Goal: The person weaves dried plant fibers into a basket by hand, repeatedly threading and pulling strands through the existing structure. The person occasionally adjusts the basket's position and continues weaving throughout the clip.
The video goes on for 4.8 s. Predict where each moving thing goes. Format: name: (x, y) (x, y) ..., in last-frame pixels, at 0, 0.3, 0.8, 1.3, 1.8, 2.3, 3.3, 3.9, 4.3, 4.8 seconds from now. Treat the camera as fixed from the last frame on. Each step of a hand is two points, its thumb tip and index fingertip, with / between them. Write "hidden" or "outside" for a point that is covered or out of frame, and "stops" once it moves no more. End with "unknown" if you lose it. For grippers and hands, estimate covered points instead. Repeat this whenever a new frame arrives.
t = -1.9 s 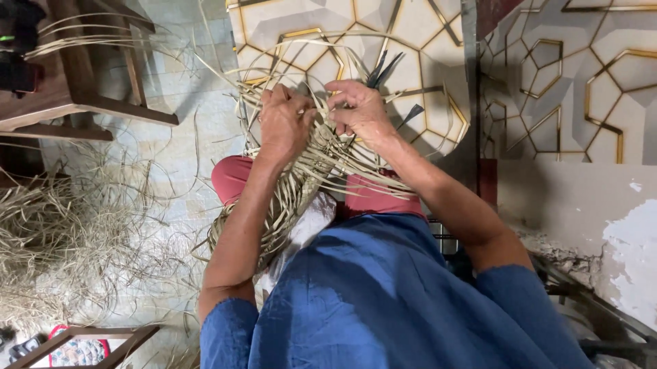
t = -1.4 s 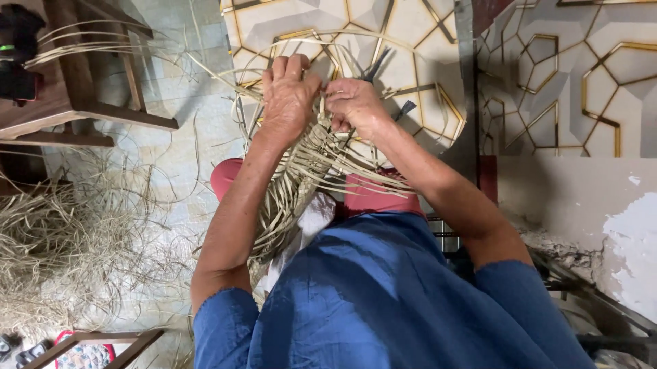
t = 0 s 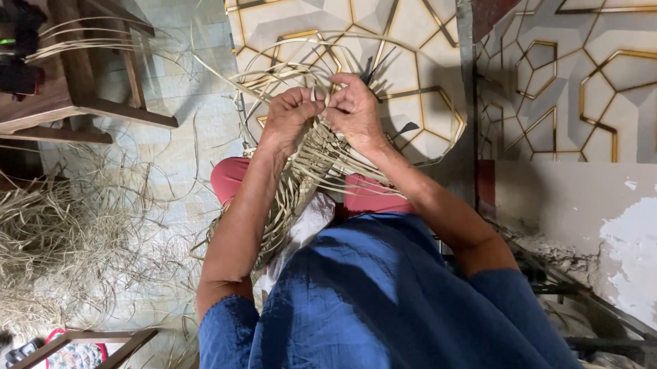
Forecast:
left hand: (326, 103)/(322, 98) (334, 106)/(319, 111) (327, 103)/(313, 105) (314, 99)/(301, 115) (316, 113)/(325, 110) (318, 97)/(308, 113) (317, 122)/(312, 123) (333, 173)/(310, 177) (329, 202)/(306, 189) (292, 168)/(283, 159)
right hand: (322, 112)/(332, 77) (323, 117)/(326, 82) (336, 106)/(335, 98) (334, 102)/(329, 106) (311, 87)/(311, 84) (334, 110)/(333, 110) (328, 121)/(322, 104) (324, 118)/(320, 105) (328, 118)/(322, 107) (324, 124)/(320, 112)

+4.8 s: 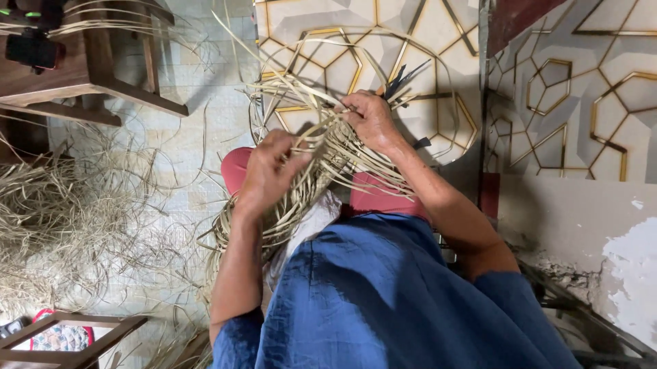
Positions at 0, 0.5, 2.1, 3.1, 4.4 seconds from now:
partly woven dried fiber basket: (301, 182) (301, 184) (290, 194) (310, 190) (303, 183)
left hand: (309, 158)/(301, 148) (331, 108)/(319, 126) (26, 255)/(49, 250) (310, 135)/(313, 130) (314, 134)/(319, 134)
right hand: (340, 120)/(338, 108) (341, 118)/(340, 109) (343, 119)/(337, 108) (336, 106)/(348, 111) (352, 44)/(344, 56)

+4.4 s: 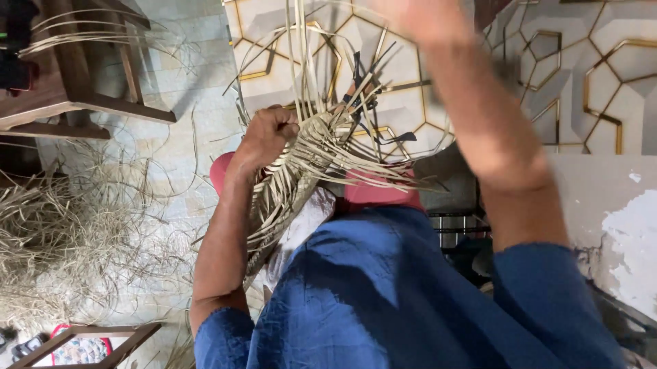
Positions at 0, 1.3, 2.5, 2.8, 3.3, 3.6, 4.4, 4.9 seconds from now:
left hand: (295, 134)/(300, 133) (303, 134)/(297, 137) (306, 137)/(301, 142) (305, 137)/(301, 144) (309, 127)/(299, 140) stops
right hand: (313, 42)/(307, 56) (306, 159)/(311, 159) (314, 107)/(300, 106) (314, 116)/(312, 118) (314, 146)/(317, 144) (322, 134)/(328, 144) (312, 104)/(334, 119) (317, 108)/(319, 106)

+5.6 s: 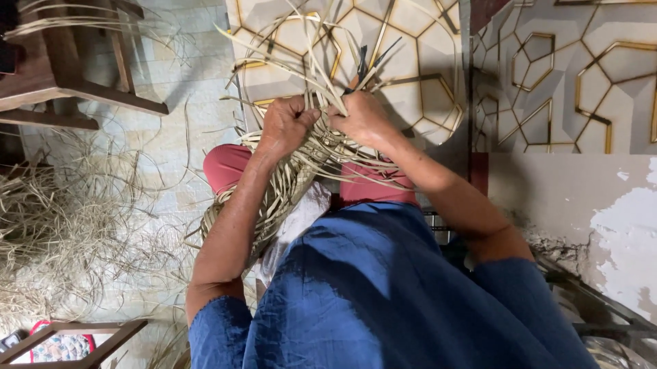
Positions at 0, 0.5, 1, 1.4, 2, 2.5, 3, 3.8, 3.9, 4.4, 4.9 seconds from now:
left hand: (315, 114)/(307, 124) (320, 112)/(309, 130) (318, 108)/(302, 119) (318, 109)/(311, 122) (328, 109)/(321, 115) (328, 103)/(318, 109) (331, 104)/(330, 98) outside outside (324, 98)/(320, 115) (325, 82)/(315, 87)
right hand: (327, 125)/(330, 122) (330, 93)/(326, 89) (327, 98)/(327, 90) (336, 114)/(338, 101) (357, 102)/(359, 107) (568, 49)/(628, 44) (344, 109)/(333, 93) (335, 120)/(333, 93) (334, 119)/(332, 92) (330, 110)/(331, 93) (330, 115)/(330, 98)

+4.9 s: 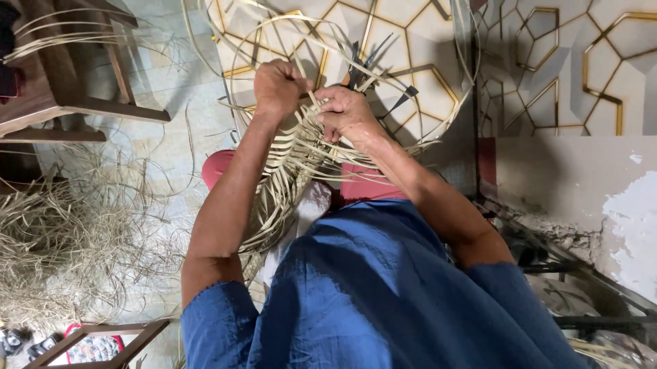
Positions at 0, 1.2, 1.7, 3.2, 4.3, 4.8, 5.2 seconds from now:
left hand: (309, 83)/(298, 90) (311, 103)/(315, 103) (321, 103)/(316, 105) (155, 158)/(87, 184) (308, 110)/(296, 116) (309, 110)/(299, 118) (305, 113)/(300, 126)
right hand: (316, 117)/(314, 99) (321, 116)/(317, 94) (320, 110)/(318, 92) (314, 107)/(313, 87) (319, 122)/(323, 117) (323, 129)/(316, 124) (321, 86)/(311, 89)

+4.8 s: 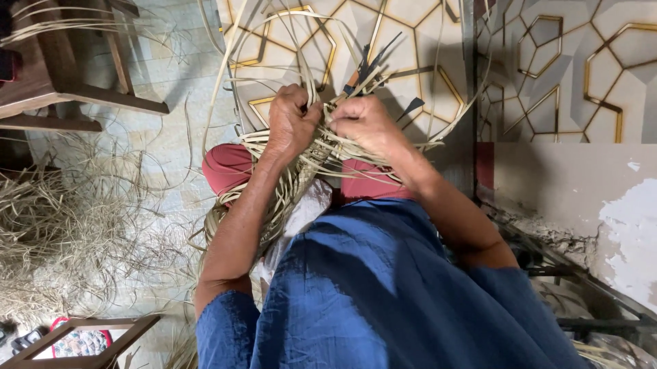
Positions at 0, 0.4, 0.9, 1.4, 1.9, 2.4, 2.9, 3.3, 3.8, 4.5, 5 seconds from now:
left hand: (317, 108)/(307, 115) (315, 110)/(310, 122) (320, 103)/(312, 113) (309, 115)/(306, 115) (312, 107)/(304, 116) (297, 97)/(295, 108) (296, 113)/(307, 115) (305, 108)/(288, 128) (304, 113)/(306, 121) (305, 118)/(303, 124) (302, 109)/(299, 128)
right hand: (332, 127)/(325, 121) (333, 83)/(324, 85) (336, 95)/(313, 88) (325, 112)/(315, 95) (325, 111)/(317, 98) (323, 111)/(320, 102) (304, 105)/(306, 99) (302, 97)/(308, 99) (312, 117)/(312, 117) (322, 108)/(309, 97) (315, 96)/(311, 100)

